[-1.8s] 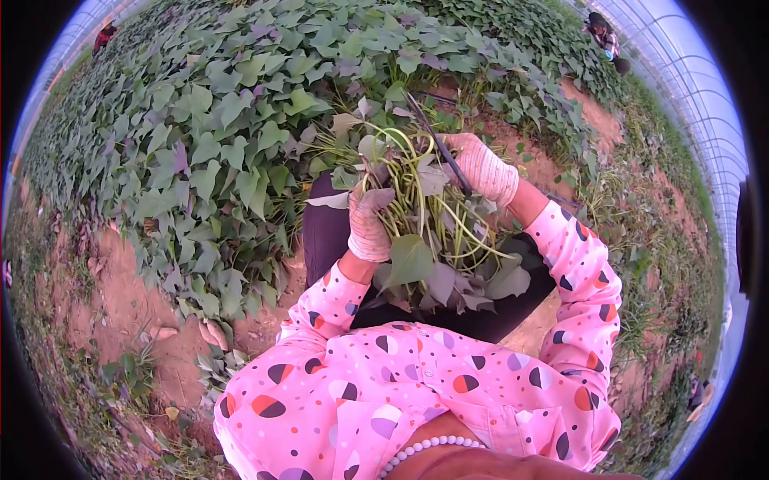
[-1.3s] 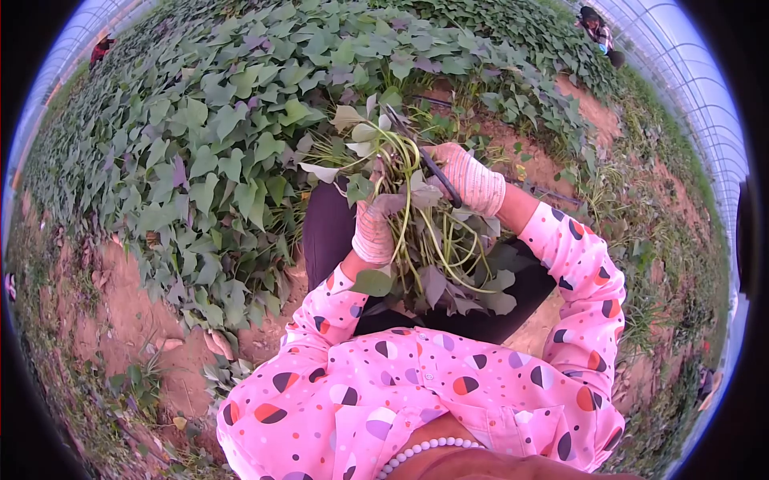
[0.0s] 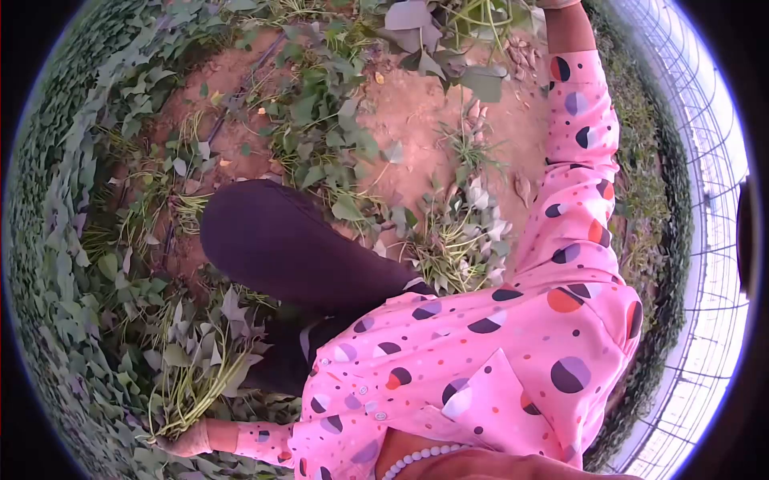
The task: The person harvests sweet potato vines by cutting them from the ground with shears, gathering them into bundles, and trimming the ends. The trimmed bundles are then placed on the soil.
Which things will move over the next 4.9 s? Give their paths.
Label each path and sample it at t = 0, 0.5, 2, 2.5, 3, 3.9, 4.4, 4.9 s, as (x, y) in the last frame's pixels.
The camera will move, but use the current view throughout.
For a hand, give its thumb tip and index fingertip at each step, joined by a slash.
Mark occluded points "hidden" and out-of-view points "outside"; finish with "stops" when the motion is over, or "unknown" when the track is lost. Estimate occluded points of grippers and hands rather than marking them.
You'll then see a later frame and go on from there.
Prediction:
black shears: (293, 133) (380, 132) (191, 269) (174, 205) (217, 172) (193, 187) (195, 191) (197, 181)
bundle of sweet potato vines: (463, 26) (445, 132) (439, 129) stops
bundle of sweet potato vines: (202, 372) (181, 364) outside (146, 421) (197, 246) (206, 240) (208, 239) (145, 337)
left hand: (149, 426)/(139, 413) (139, 418)/(133, 404) outside (130, 392)/(125, 390) (176, 217)/(176, 220) (177, 200)/(181, 210) (180, 211)/(179, 216) (121, 361)/(125, 369)
right hand: outside (387, 133)/(394, 127) (206, 289)/(207, 275) (169, 220)/(182, 217) (215, 182)/(223, 172) (188, 200)/(205, 192) (189, 202)/(204, 198) (190, 189)/(205, 196)

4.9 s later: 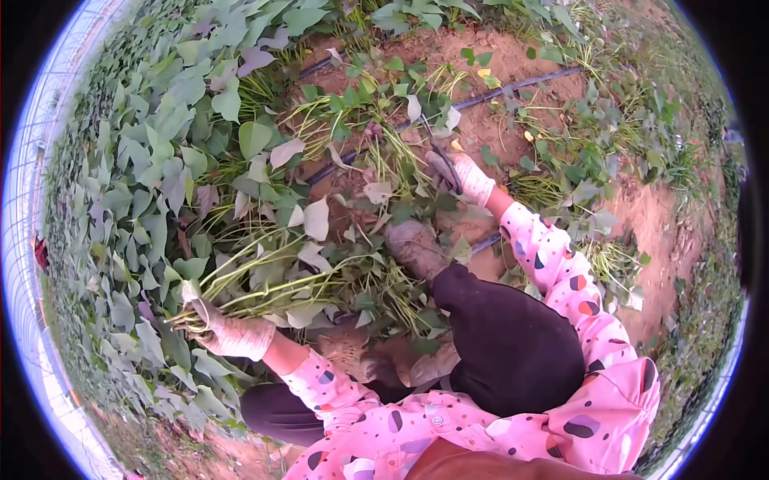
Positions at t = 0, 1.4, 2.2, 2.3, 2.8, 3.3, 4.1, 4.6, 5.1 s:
black shears: (437, 152) (386, 136) (404, 125) (393, 129) (405, 122) (398, 113) (386, 119) (377, 247) (524, 226)
bundle of sweet potato vines: (258, 286) (348, 189) (282, 256) (283, 266) (307, 260) (317, 260) (329, 268) (313, 287) (357, 342)
left hand: (200, 294)/(194, 298) (342, 136)/(339, 121) (285, 215)/(278, 208) (276, 227)/(269, 219) (314, 230)/(306, 222) (325, 231)/(317, 222) (330, 235)/(322, 226) (358, 258)/(348, 239) (315, 324)/(296, 302)
right hand: (428, 156)/(430, 172) (370, 123)/(372, 144) (395, 121)/(404, 137) (389, 127)/(400, 130) (404, 114)/(416, 114) (406, 111)/(414, 113) (383, 121)/(394, 124) (378, 273)/(378, 256) (519, 239)/(511, 234)

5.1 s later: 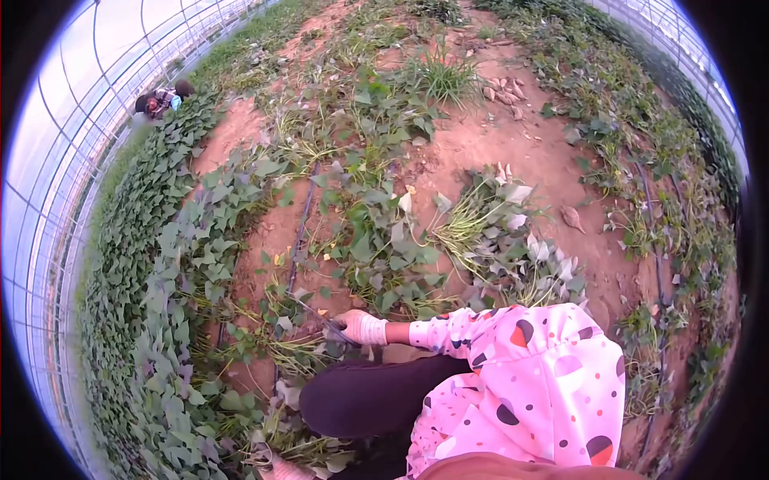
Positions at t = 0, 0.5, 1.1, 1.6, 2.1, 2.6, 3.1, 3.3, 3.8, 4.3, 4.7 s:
black shears: (329, 326) (325, 316) outside outside (208, 460) (216, 467) (228, 469) (217, 459) (218, 464) (210, 454) (215, 457)
bundle of sweet potato vines: (300, 446) (324, 455) outside outside outside outside outside stops
left hand: (261, 446)/(263, 447) (259, 446)/(244, 446) (268, 463)/(249, 451) outside/(242, 469) (253, 474)/(251, 466) outside/(252, 471) (255, 473)/(247, 471) outside/(245, 476) (263, 476)/(243, 460) outside/(237, 463) outside/(230, 464)
right hand: (327, 337)/(334, 334) (325, 334)/(327, 325) outside/(217, 472) outside/(217, 471) outside/(228, 468) outside/(236, 475) outside/(238, 464) (239, 477)/(231, 460) outside/(236, 468) (237, 474)/(235, 460) (238, 475)/(237, 463)

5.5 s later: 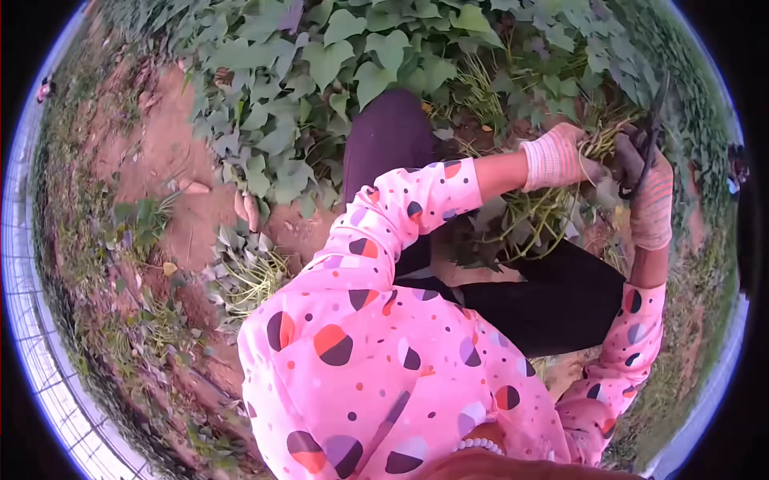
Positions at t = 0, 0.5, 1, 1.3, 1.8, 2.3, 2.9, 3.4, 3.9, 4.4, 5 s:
black shears: (650, 138) (673, 152) (667, 162) (648, 165) (503, 140) (485, 106) (472, 83) (497, 107) (482, 99) (484, 137) (470, 148)
bundle of sweet potato vines: (547, 204) (185, 200) (283, 273) (308, 263) hidden hidden hidden hidden hidden hidden hidden
left hand: (594, 167)/(595, 153) (129, 189)/(134, 156) (350, 228)/(329, 222) (338, 188)/(338, 184) (416, 91)/(426, 87) (319, 56)/(323, 54) (382, 76)/(388, 63) (405, 179)/(411, 176) (439, 195)/(458, 191) (435, 110)/(442, 108) (429, 108)/(432, 106)
right hand: (620, 137)/(615, 135) (644, 147)/(635, 132) (644, 157)/(634, 146) (635, 155)/(617, 146) (496, 150)/(520, 152) (438, 48)/(440, 42) (467, 68)/(466, 70) (486, 110)/(488, 115) (469, 95)/(466, 104) (475, 133)/(478, 143) (463, 135)/(455, 159)

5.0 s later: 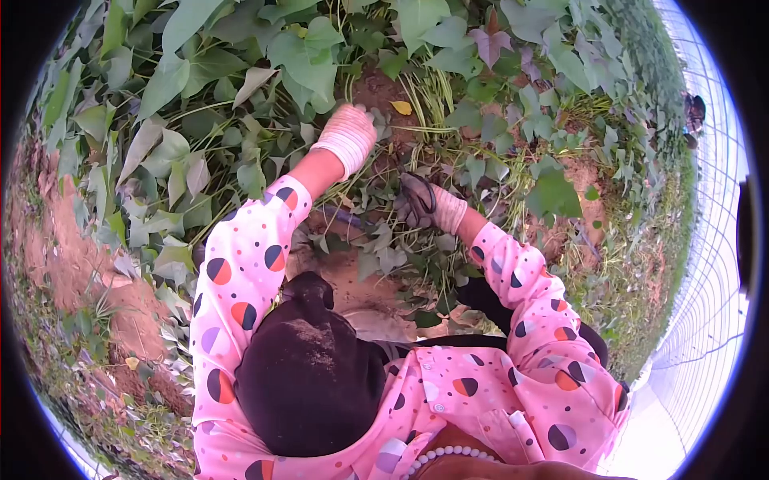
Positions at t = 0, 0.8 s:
left hand: (353, 145)/(356, 138) (343, 172)/(337, 162)

